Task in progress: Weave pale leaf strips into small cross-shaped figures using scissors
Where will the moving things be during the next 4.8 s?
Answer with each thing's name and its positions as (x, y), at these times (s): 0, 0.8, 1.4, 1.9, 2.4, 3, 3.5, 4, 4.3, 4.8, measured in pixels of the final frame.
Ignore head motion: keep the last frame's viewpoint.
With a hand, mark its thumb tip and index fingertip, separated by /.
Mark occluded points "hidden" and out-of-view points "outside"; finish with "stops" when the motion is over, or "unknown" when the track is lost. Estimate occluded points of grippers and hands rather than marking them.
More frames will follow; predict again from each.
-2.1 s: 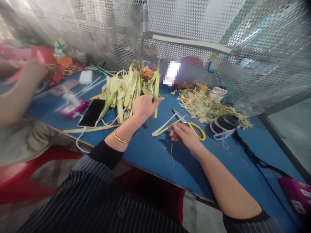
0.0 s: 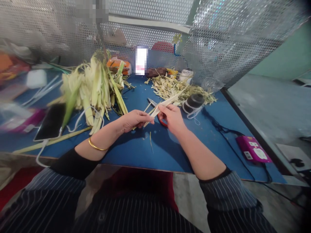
red and yellow scissors: (160, 115) (162, 113) (175, 102) (153, 119) (153, 119) (168, 109) (165, 110) stops
pale leaf strip: (165, 104) (123, 97) (118, 97) (116, 99) (116, 101) (141, 108) (142, 113) (138, 115) stops
left hand: (155, 119)/(153, 124) (141, 100)/(141, 101) (136, 97)/(136, 98) (131, 95)/(133, 95) (134, 95)/(134, 96) (138, 121)/(129, 121) (140, 118)/(135, 116) (86, 74)/(87, 73) (89, 75)/(90, 75) (89, 71)/(91, 73)
right hand: (159, 104)/(158, 109) (169, 121)/(168, 111) (171, 99)/(166, 98) (147, 117)/(147, 116) (144, 117)/(146, 119) (163, 108)/(169, 106) (166, 113)/(172, 110) stops

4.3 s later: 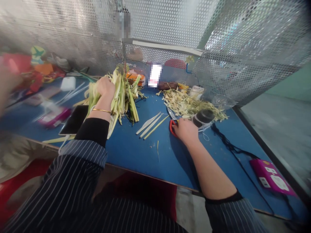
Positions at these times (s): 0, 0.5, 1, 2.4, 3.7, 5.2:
wide pale husk leaf: hidden hidden (112, 43) (163, 114) (162, 115) (151, 103)
left hand: (111, 84)/(112, 84) (112, 81)/(113, 83) (114, 62)/(115, 63) (112, 89)/(111, 90) (105, 90)/(104, 88) (154, 111)/(153, 113)
right hand: (174, 125)/(180, 124) (174, 125)/(180, 124) (175, 125)/(180, 124) (163, 123)/(166, 127) (162, 124)/(167, 129) (154, 111)/(157, 116)

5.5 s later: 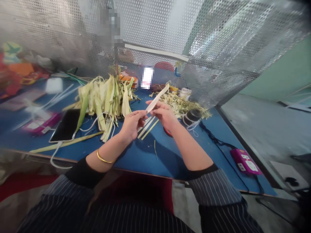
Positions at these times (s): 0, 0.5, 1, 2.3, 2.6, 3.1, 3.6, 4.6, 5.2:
pale leaf strip: (157, 99) (174, 119) (172, 119) (165, 115) (175, 119) (167, 124) (165, 125) hidden hidden
bundle of pale leaf strips: (147, 128) (147, 128) (147, 128) (147, 128) (147, 128) (154, 123) (162, 125) (151, 114) (149, 113)
left hand: (149, 113)/(148, 116) (162, 127)/(161, 132) (162, 128)/(161, 133) (158, 124)/(158, 129) (156, 121)/(156, 126) (149, 130)/(144, 131) (160, 128)/(158, 130) (154, 121)/(156, 119) (155, 121)/(156, 120)
right hand: (152, 109)/(147, 103) (164, 123)/(163, 124) (167, 121)/(164, 122) (174, 114)/(170, 118) (176, 115)/(174, 119) (166, 119)/(166, 124) (164, 121)/(165, 126) (158, 128)/(162, 125) (154, 132)/(160, 127)

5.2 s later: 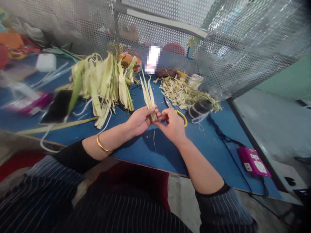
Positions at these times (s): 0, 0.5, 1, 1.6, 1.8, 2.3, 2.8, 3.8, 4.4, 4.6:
bundle of pale leaf strips: (149, 99) (150, 99) (173, 104) (170, 109) (166, 109) (170, 111) (166, 110) (165, 109) (165, 110) (166, 111)
left hand: (156, 109)/(157, 108) (157, 110)/(157, 110) (162, 117)/(162, 123) (156, 110)/(153, 117) (153, 108)/(149, 113) (170, 109)/(168, 119) (165, 114)/(165, 119) (164, 110)/(161, 118) (169, 109)/(168, 117) (170, 111)/(167, 119)
right hand: (154, 122)/(161, 117) (154, 123)/(161, 119) (164, 112)/(163, 109) (183, 104)/(182, 107) (178, 106)/(178, 108) (168, 110)/(169, 112) (167, 112)/(169, 110) (169, 114)/(170, 115) (174, 109)/(173, 111) (175, 108)/(174, 110)

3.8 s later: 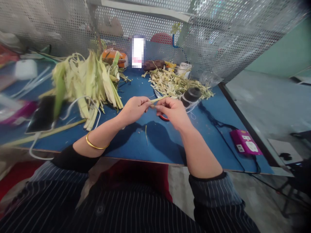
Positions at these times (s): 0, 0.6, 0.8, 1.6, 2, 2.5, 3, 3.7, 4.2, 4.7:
red and yellow scissors: (162, 113) (162, 113) (162, 113) (162, 113) (162, 113) (154, 108) (143, 113) stops
bundle of pale leaf strips: (151, 102) (151, 104) (152, 104) (150, 107) (138, 106) (130, 103) (133, 110) (132, 112) (133, 115) (139, 123)
piece of thin white thread: hidden hidden hidden hidden hidden hidden hidden hidden (171, 107) (152, 114)
left hand: (151, 104)/(148, 112) (154, 102)/(156, 110) (156, 103)/(154, 112) (155, 108)/(155, 114) (144, 94)/(146, 98) (135, 86)/(137, 90) (141, 95)/(142, 96) (142, 95)/(141, 98) (144, 100)/(145, 102) (152, 111)/(152, 112)
right hand: (156, 106)/(157, 107) (160, 101)/(160, 103) (160, 100)/(160, 103) (157, 103)/(158, 107) (162, 105)/(164, 105) (163, 116)/(165, 110) (170, 101)/(171, 100) (170, 99)/(169, 100) (176, 110)/(173, 106) (146, 125)/(144, 124)

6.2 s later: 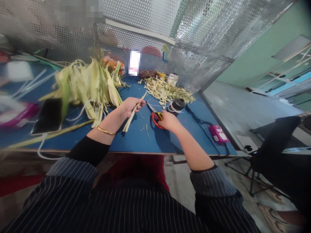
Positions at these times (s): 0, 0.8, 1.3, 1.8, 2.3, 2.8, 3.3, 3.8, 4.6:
red and yellow scissors: (156, 116) (169, 122) (164, 121) stops
bundle of pale leaf strips: (135, 112) (135, 113) (131, 107) (132, 107) (136, 110) (137, 105) (139, 105) (136, 102) (135, 102)
piece of thin white thread: (149, 105) (149, 105) (145, 99) (145, 99) (150, 100) (151, 97) (153, 96) (149, 98) (146, 100)
left hand: (143, 101)/(144, 103) (144, 103)/(145, 105) (141, 98)/(142, 100) (143, 96)/(144, 100) (146, 99)/(148, 103) (144, 95)/(148, 97) (148, 98)/(149, 103) (142, 97)/(144, 102) (143, 95)/(144, 100)
right hand: (160, 122)/(161, 116) (167, 116)/(164, 121) (163, 122)/(165, 116) (146, 101)/(144, 100) (152, 97)/(151, 99) (156, 95)/(155, 98) (159, 93)/(158, 96) (156, 98)/(156, 101) (148, 104)/(149, 106)

